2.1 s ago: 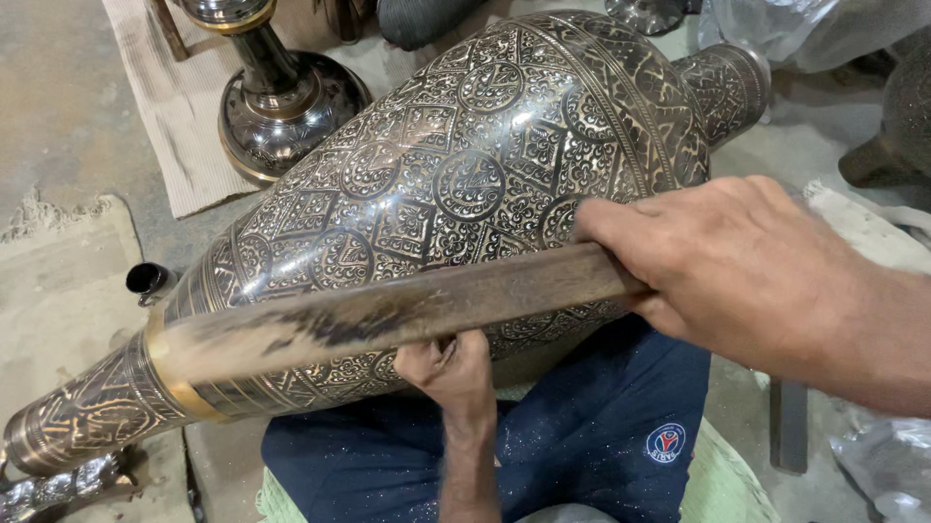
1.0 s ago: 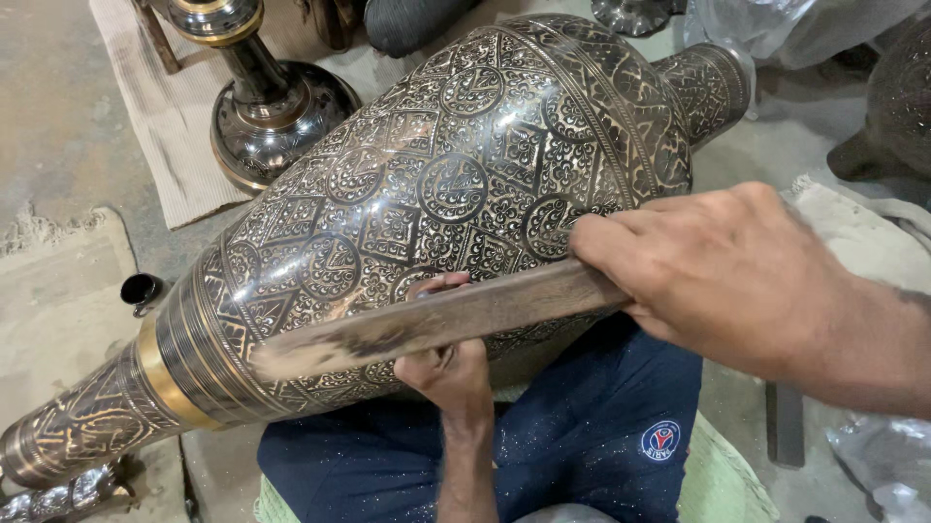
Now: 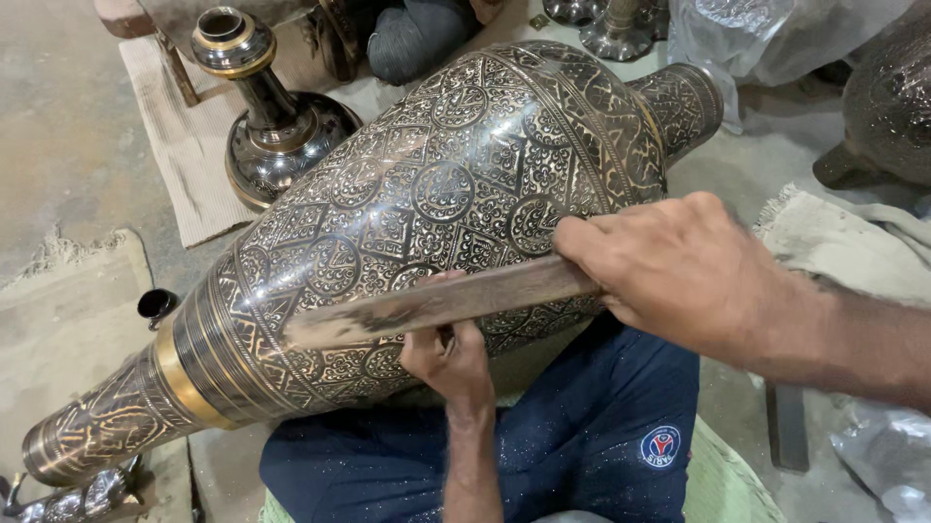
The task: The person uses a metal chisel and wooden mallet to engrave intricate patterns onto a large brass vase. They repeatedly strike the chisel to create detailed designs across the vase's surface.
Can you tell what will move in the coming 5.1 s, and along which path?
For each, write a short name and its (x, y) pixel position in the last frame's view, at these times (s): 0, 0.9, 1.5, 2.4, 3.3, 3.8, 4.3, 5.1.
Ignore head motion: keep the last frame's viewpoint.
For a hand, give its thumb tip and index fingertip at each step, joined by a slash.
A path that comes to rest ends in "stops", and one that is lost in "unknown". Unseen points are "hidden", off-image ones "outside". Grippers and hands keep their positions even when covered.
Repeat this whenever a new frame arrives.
wooden stick mallet: (454, 301) (429, 343) (419, 356) (481, 315) (476, 323) (580, 225) (746, 292) (778, 233)
small metal chisel: (445, 336) (438, 299) (442, 302) (456, 351) (460, 356) (283, 372) (221, 380) (224, 254)
left hand: (453, 297)/(436, 276) (470, 299)/(450, 287) (470, 297)/(459, 288) (475, 302)/(459, 295) (482, 308)/(466, 296) (307, 366)/(280, 358) (232, 385)/(209, 365) (244, 267)/(229, 234)
right hand: (597, 269)/(582, 245) (595, 287)/(584, 264) (596, 289)/(575, 271) (614, 275)/(606, 259) (616, 283)/(602, 273) (629, 281)/(639, 248) (655, 331)/(668, 335) (725, 282)/(738, 257)

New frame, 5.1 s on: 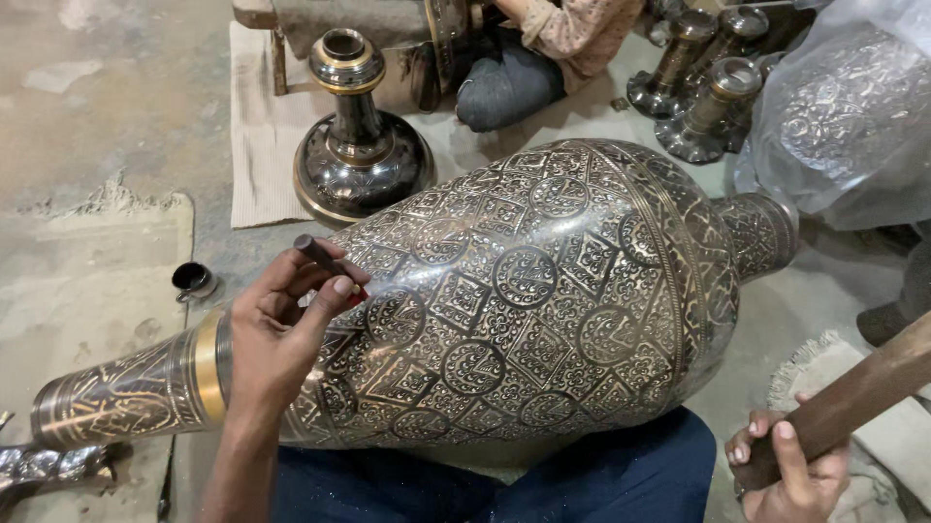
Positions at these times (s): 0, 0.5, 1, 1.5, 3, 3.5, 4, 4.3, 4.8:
wooden stick mallet: (851, 400) (802, 321) (716, 239) (642, 226) (603, 240) (615, 190) (603, 219) (590, 244) (617, 193)
small metal chisel: (330, 266) (446, 235) (516, 232) (521, 240) (519, 256) (520, 252) (523, 259) stops
left hand: (344, 283)/(340, 248) (451, 255)/(443, 204) (512, 259)/(517, 206) (512, 261)/(526, 228) (514, 274)/(526, 246) (516, 278)/(524, 243) (509, 279)/(521, 255) stops
right hand: (782, 428)/(801, 408) (763, 406)/(774, 369) (741, 338)/(742, 296) (714, 301)/(686, 211) (661, 281)/(649, 211) (664, 289)/(642, 215) (652, 274)/(646, 202) (655, 282)/(643, 213) (656, 287)/(643, 213)

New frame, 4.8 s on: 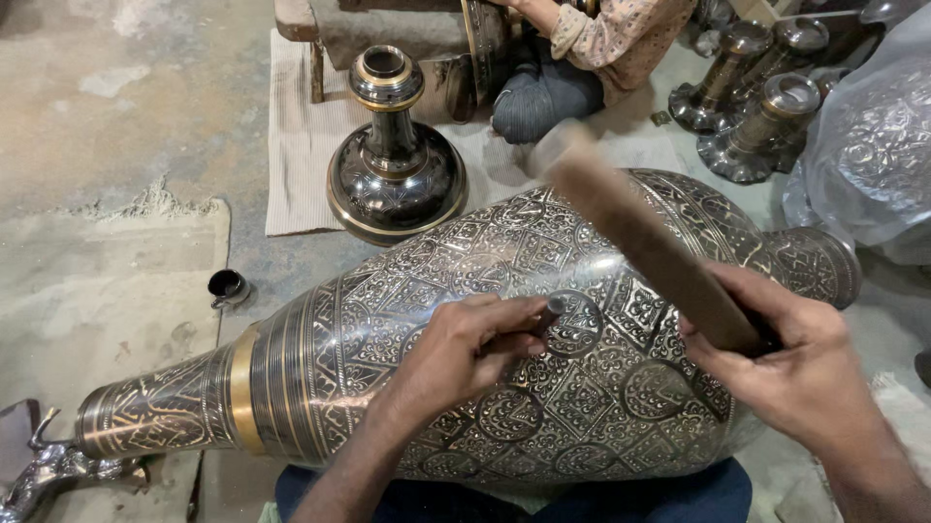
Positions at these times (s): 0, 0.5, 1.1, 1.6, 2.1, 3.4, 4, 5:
wooden stick mallet: (655, 247) (611, 298) (616, 302) (612, 306) (638, 291) (606, 323) (630, 323) (621, 250)
small metal chisel: (547, 318) (543, 323) (544, 326) (541, 333) (543, 332) (530, 337) (512, 333) (506, 249)
left hand: (540, 342)/(551, 312) (536, 347)/(546, 317) (528, 351)/(540, 325) (524, 347)/(543, 327) (528, 353)/(539, 329) (518, 362)/(526, 341) (507, 341)/(519, 323) (500, 278)/(507, 232)
right hand: (697, 354)/(685, 272) (692, 354)/(679, 274) (680, 354)/(676, 287) (682, 355)/(676, 300) (681, 357)/(678, 290) (689, 370)/(677, 304) (704, 378)/(699, 317) (689, 311)/(681, 271)

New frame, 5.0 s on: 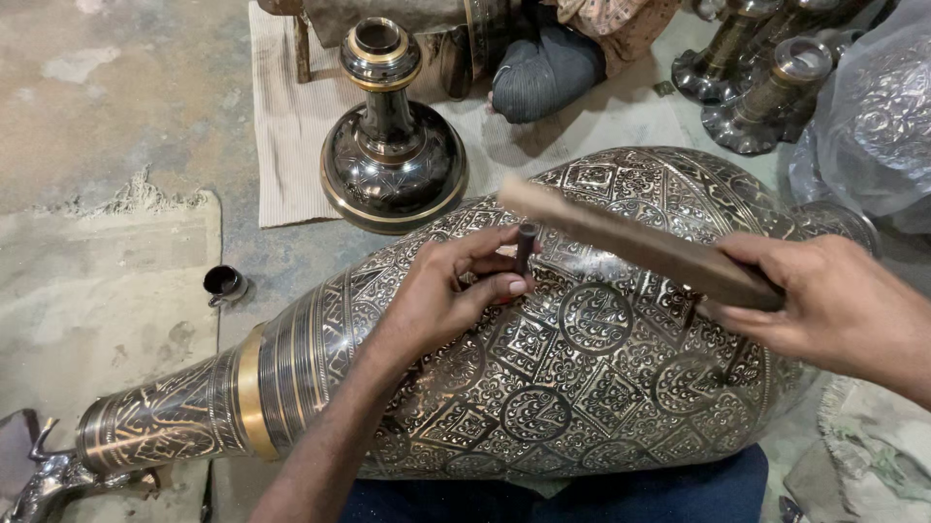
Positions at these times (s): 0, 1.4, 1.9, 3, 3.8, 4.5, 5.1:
wooden stick mallet: (643, 247) (598, 207) (607, 231) (592, 229) (599, 156) (574, 213) (607, 144)
small metal chisel: (524, 253) (519, 260) (518, 263) (514, 269) (513, 275) (511, 282) (510, 283)
left hand: (519, 285)/(524, 234) (512, 295)/(518, 246) (514, 297)/(518, 250) (511, 305)/(519, 262) (510, 310)/(517, 271) (509, 319)/(515, 280) (497, 317)/(510, 290)
right hand: (719, 311)/(707, 268) (687, 267)/(669, 247) (709, 272)/(684, 225) (687, 276)/(681, 254) (679, 281)/(664, 254) (657, 282)/(654, 261) (662, 281)/(652, 248)

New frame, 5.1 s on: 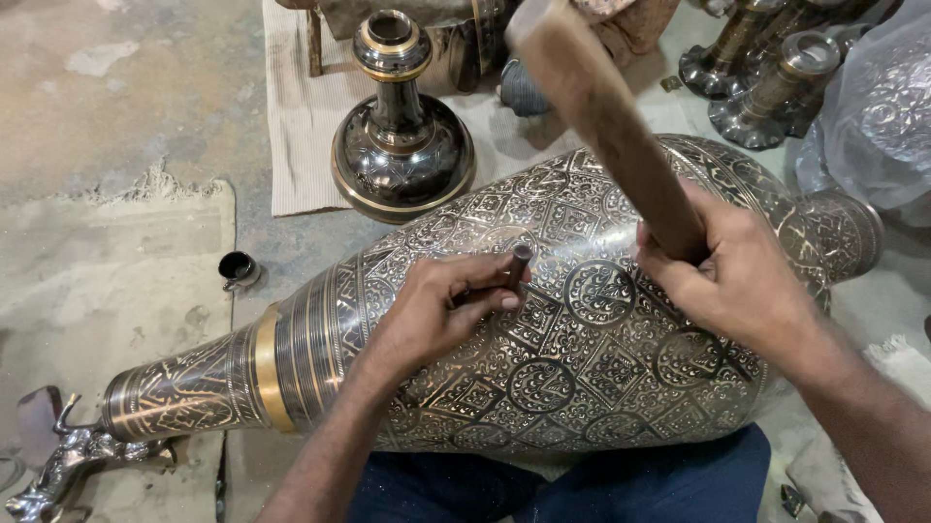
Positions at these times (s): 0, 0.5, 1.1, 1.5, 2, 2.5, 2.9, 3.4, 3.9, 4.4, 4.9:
wooden stick mallet: (614, 134) (556, 229) (569, 203) (583, 176) (577, 240) (602, 259) (607, 265) (463, 282) (481, 303) (501, 288) (443, 283)
small metal chisel: (518, 267) (517, 274) (517, 278) (513, 278) (417, 266) (455, 300) (452, 303) (449, 318) (452, 340) (457, 317) (460, 323)
left hand: (505, 300)/(518, 275) (508, 305)/(518, 276) (508, 306)/(518, 283) (507, 307)/(518, 284) (438, 288)/(442, 266) (471, 317)/(433, 279) (473, 318)/(438, 282) (470, 314)/(443, 286) (472, 316)/(455, 295) (478, 311)/(461, 292) (481, 320)/(454, 293)
right hand: (666, 265)/(656, 233) (646, 273)/(639, 249) (648, 267)/(643, 254) (654, 272)/(647, 253) (681, 291)/(666, 259) (723, 307)/(654, 234) (723, 306)/(633, 236) (631, 351)/(534, 262) (594, 342)/(512, 276) (614, 333)/(525, 248) (616, 328)/(539, 251)

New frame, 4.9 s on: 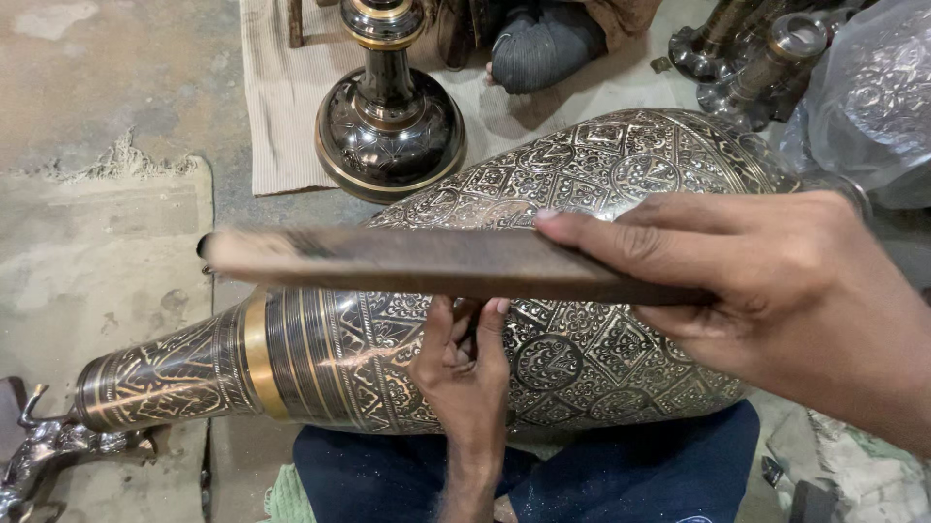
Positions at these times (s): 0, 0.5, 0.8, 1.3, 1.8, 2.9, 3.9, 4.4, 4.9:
wooden stick mallet: (465, 264) (523, 283) (449, 284) (521, 289) (450, 285) (517, 310) (519, 309) (470, 321) (548, 242)
small metal chisel: (470, 308) (476, 321) (476, 330) (481, 326) (478, 331) (488, 346) (496, 345) (495, 359) (436, 281)
left hand: (492, 305)/(463, 277) (491, 306)/(477, 284) (491, 309)/(471, 286) (498, 310)/(486, 299) (500, 316)/(493, 297) (505, 320)/(499, 307) (513, 327)/(508, 308) (512, 329)/(507, 313) (465, 289)/(454, 271)
right hand: (646, 311)/(574, 230) (641, 306)/(559, 240) (628, 311)/(554, 252) (641, 312)/(570, 242) (659, 315)/(584, 245) (665, 317)/(591, 257) (649, 319)/(571, 258) (646, 326)/(584, 277) (711, 282)/(661, 211)

